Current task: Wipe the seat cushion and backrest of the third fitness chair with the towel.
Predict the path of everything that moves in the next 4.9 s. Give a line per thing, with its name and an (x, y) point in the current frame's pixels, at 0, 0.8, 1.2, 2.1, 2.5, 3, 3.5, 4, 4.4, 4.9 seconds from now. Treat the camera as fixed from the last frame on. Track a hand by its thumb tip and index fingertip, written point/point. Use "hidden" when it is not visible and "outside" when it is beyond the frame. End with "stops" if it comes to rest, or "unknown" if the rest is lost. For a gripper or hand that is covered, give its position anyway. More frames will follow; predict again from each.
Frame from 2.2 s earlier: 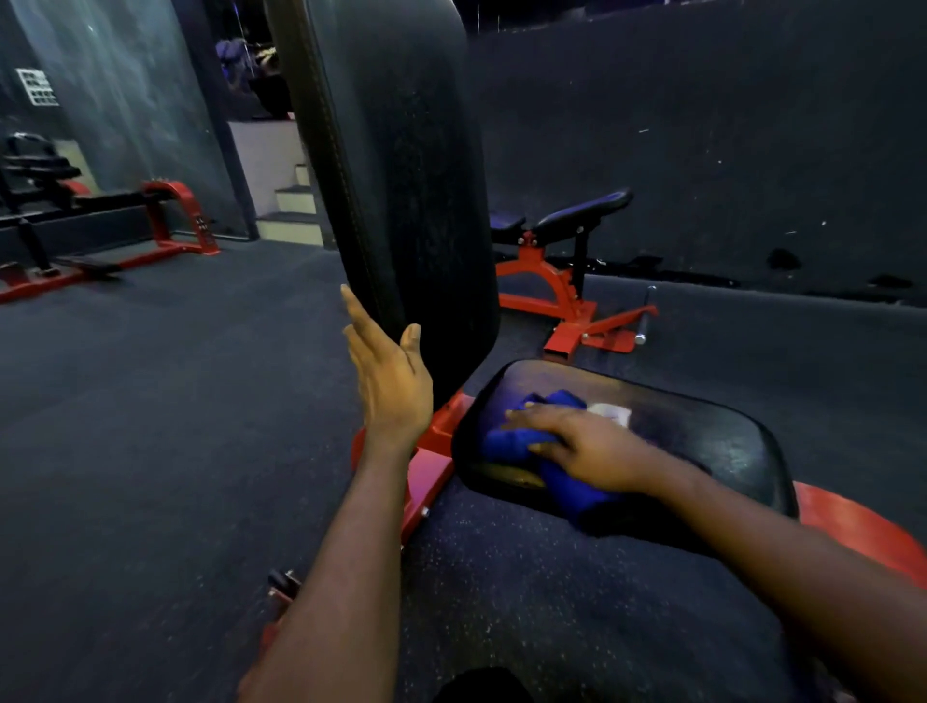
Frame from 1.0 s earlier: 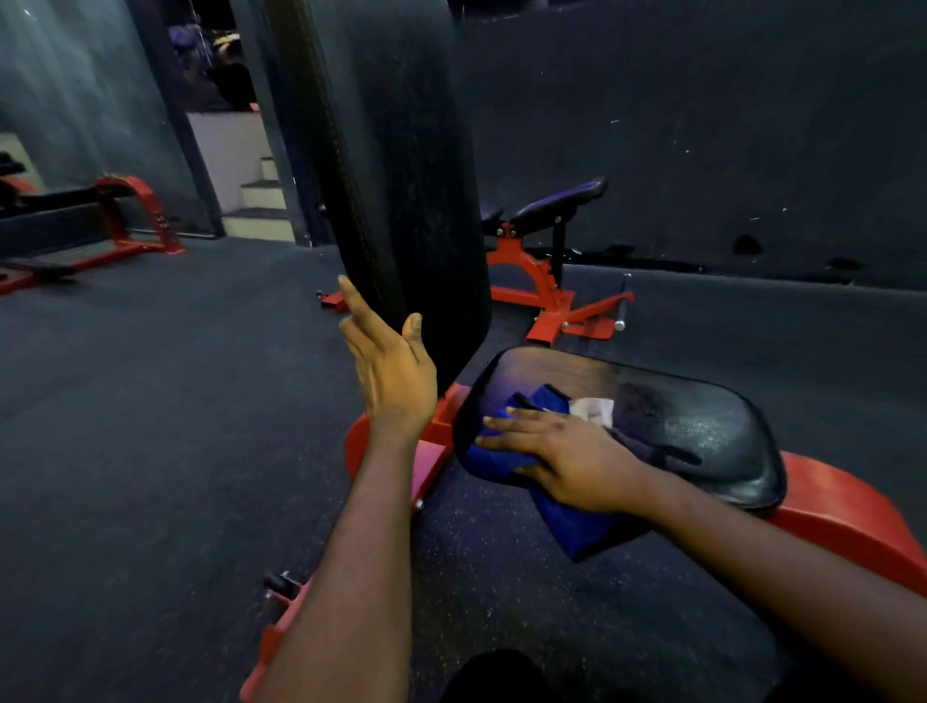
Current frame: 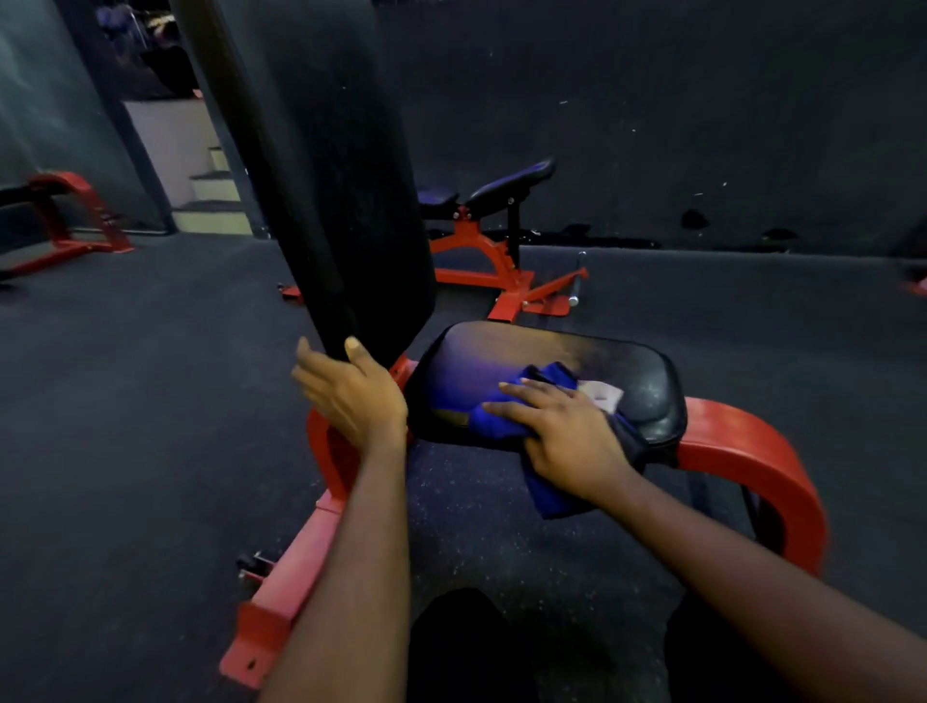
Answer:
blue towel with white tag: (555, 431) (621, 397) (620, 376) (632, 401) (595, 378) (560, 363) (510, 351) (473, 360) (459, 389) (520, 407)
left hand: (352, 344)/(309, 340) (426, 369)/(406, 391) (428, 373)/(410, 389) (431, 375)/(416, 380) (428, 378)/(414, 378) (425, 376)/(414, 377) (424, 376)/(413, 378) (362, 375)/(356, 375) (356, 338)/(309, 327) (358, 339)/(311, 332)
right hand: (529, 439)/(492, 413) (605, 357)/(613, 343) (608, 339)/(613, 332) (614, 370)/(613, 349) (565, 364)/(552, 339) (532, 352)/(517, 328) (492, 342)/(474, 322) (454, 347)/(448, 333) (432, 383)/(416, 362) (484, 388)/(481, 368)

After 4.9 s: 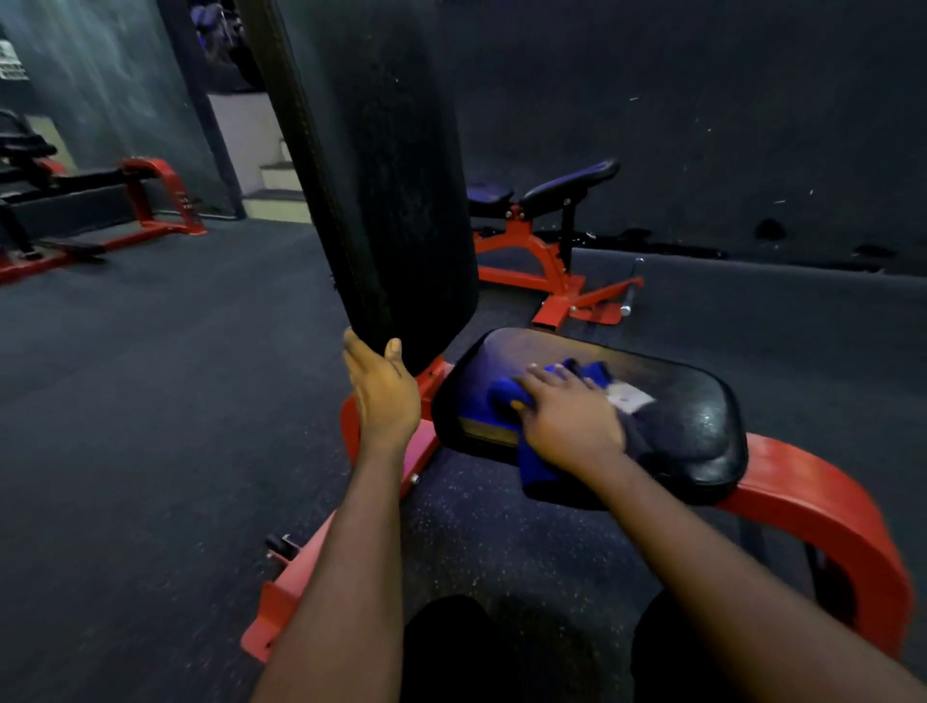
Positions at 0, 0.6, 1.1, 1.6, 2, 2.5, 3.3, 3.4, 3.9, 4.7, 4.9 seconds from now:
blue towel with white tag: (553, 428) (562, 439) (683, 450) (665, 407) (647, 448) (563, 424) (695, 442) (684, 452) (694, 436) (716, 400) (708, 390)
left hand: (390, 341)/(345, 330) (388, 340)/(345, 327) (471, 398)/(455, 400) (499, 386)/(487, 381) (467, 390)/(457, 379) (438, 396)/(433, 378) (537, 377)/(518, 378) (540, 379)/(518, 378) (539, 379)/(515, 375) (533, 379)/(509, 370) (536, 377)/(508, 366)
right hand: (516, 403)/(516, 381) (514, 422)/(530, 410) (682, 417)/(695, 402) (646, 368)/(650, 361) (596, 402)/(592, 374) (503, 394)/(498, 368) (703, 409)/(731, 387) (693, 425)/(733, 401) (704, 404)/(723, 379) (684, 376)/(674, 357) (676, 365)/(666, 360)

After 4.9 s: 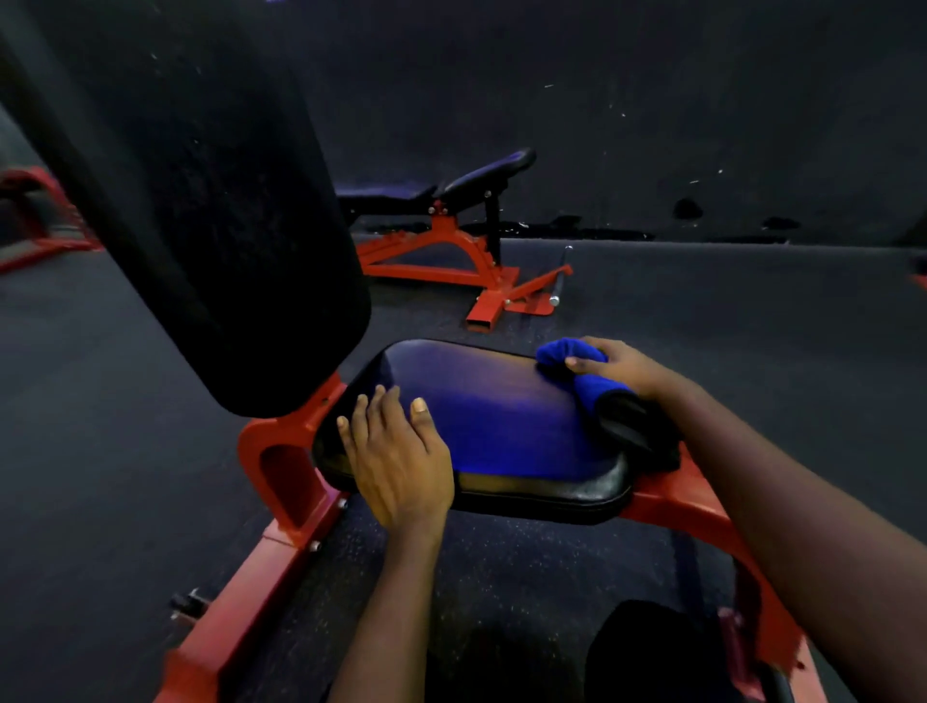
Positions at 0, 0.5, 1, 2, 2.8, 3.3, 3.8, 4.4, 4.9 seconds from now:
blue towel with white tag: (603, 391) (537, 369) (428, 364) (373, 407) (413, 472) (485, 488) (493, 488) (557, 455) (579, 446)
left hand: (412, 403)/(389, 391) (405, 407)/(380, 397) (382, 409)/(356, 388) (213, 338)/(134, 300) (204, 335)/(116, 296) (199, 343)/(115, 307) (200, 344)/(128, 309) (207, 345)/(139, 312) (209, 344)/(147, 313)
right hand: (570, 368)/(561, 363) (508, 358)/(510, 351) (390, 350)/(394, 334) (317, 404)/(326, 395) (375, 535)/(335, 495) (447, 541)/(401, 496) (438, 509)/(436, 455) (512, 407)/(535, 377) (558, 411)/(585, 383)

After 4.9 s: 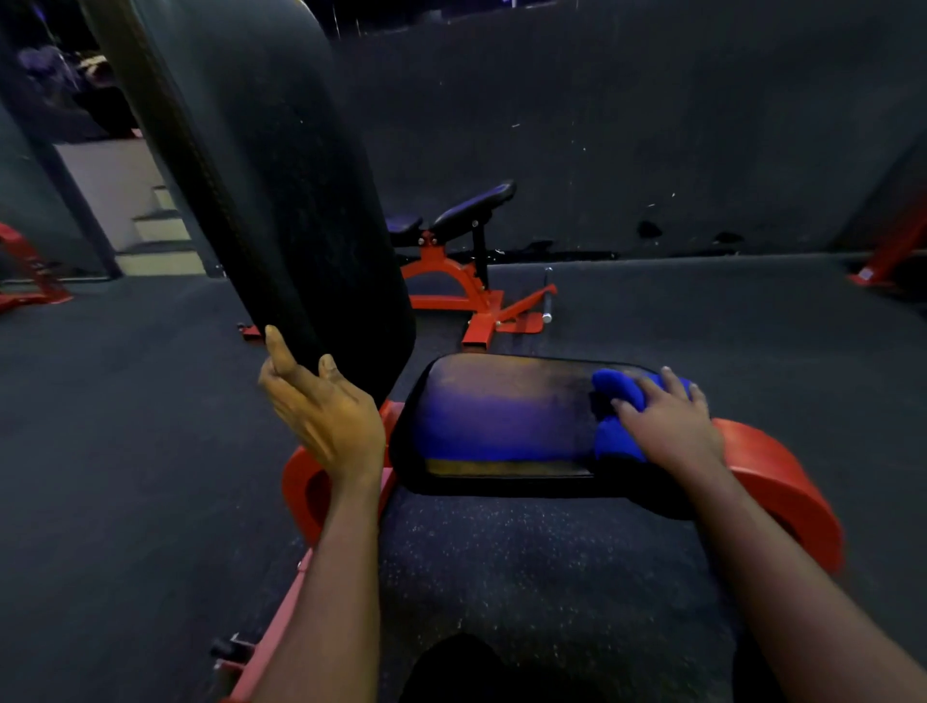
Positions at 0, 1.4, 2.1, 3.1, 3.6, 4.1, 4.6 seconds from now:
blue towel with white tag: (634, 432) (469, 307) (223, 105) (187, 73) (220, 48) (227, 28) (232, 65)
left hand: (320, 360)/(266, 335) (263, 320)/(224, 292) outside outside outside outside outside
right hand: (615, 401)/(629, 377) (461, 236)/(464, 207) (199, 6)/outside outside outside outside outside

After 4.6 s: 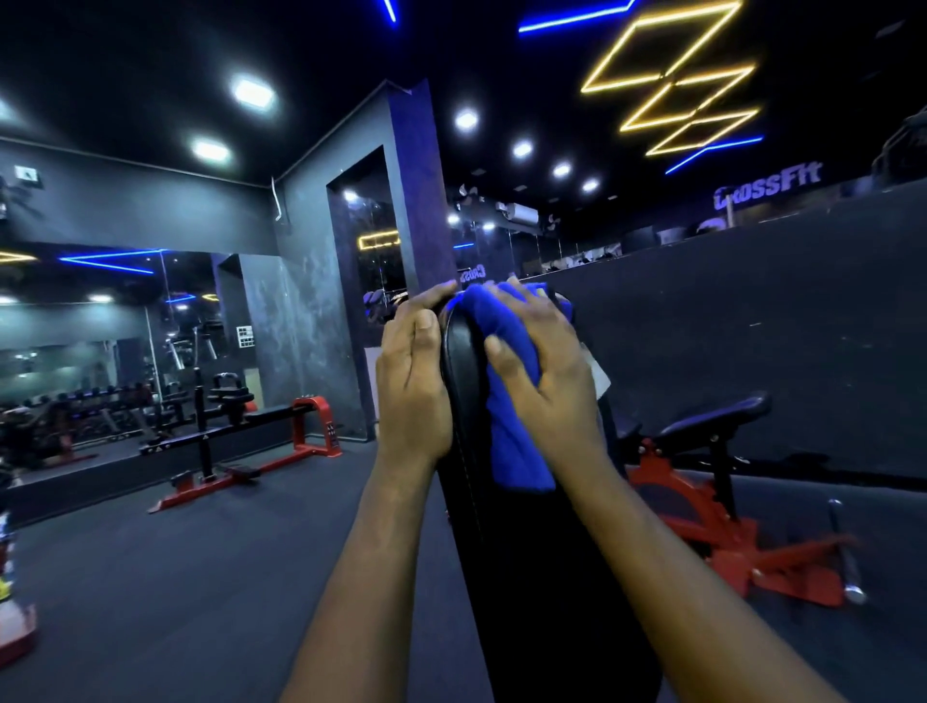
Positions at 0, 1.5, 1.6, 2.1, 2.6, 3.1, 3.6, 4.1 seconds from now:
blue towel with white tag: (513, 388) (587, 375) (595, 400) (589, 397) (591, 417) (579, 412) (545, 468) (509, 487)
right hand: (493, 331)/(492, 288) (577, 330)/(573, 309) (584, 370)/(583, 346) (570, 362)/(568, 330) (586, 376)/(589, 349) (573, 374)/(582, 349) (532, 411)/(541, 364) (484, 438)/(489, 376)

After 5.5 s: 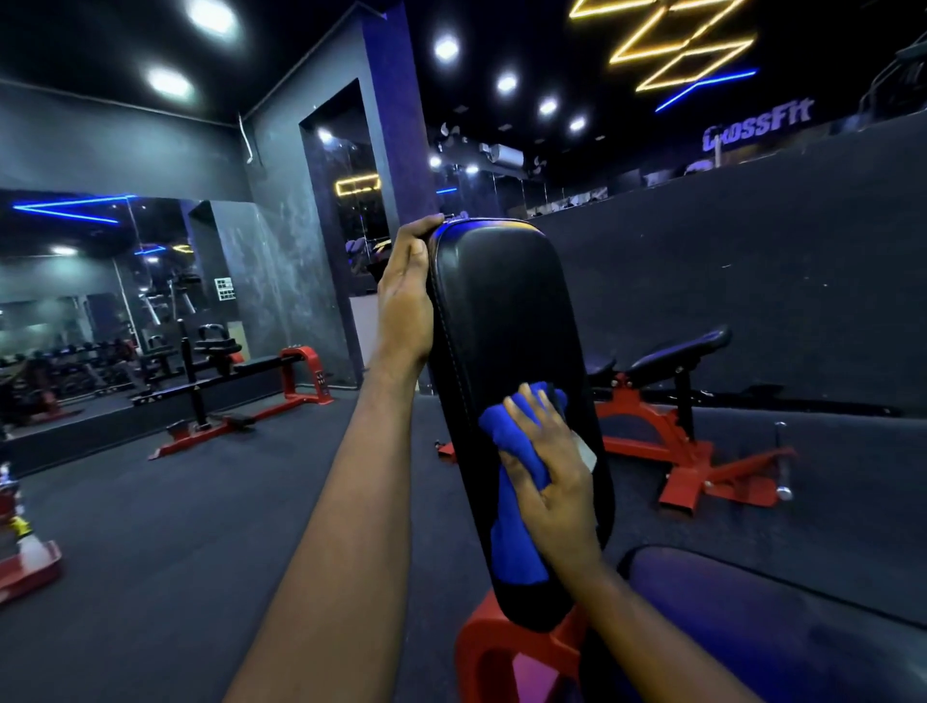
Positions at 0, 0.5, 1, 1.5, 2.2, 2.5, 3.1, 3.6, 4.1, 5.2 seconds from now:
blue towel with white tag: (519, 486) (533, 512) (534, 432) (544, 414) (579, 434) (573, 413) (595, 474) (588, 472) (583, 462) (528, 594)
left hand: (420, 244)/(450, 227) (431, 263)/(434, 230) (436, 300)/(416, 259) (438, 309)/(417, 263) (454, 358)/(427, 312) stops
right hand: (504, 443)/(508, 399) (518, 459)/(525, 419) (525, 392)/(532, 353) (538, 379)/(542, 341) (579, 397)/(584, 379) (573, 372)/(580, 350) (592, 436)/(596, 417) (593, 436)/(600, 415) (592, 436)/(598, 418) (560, 542)/(584, 516)

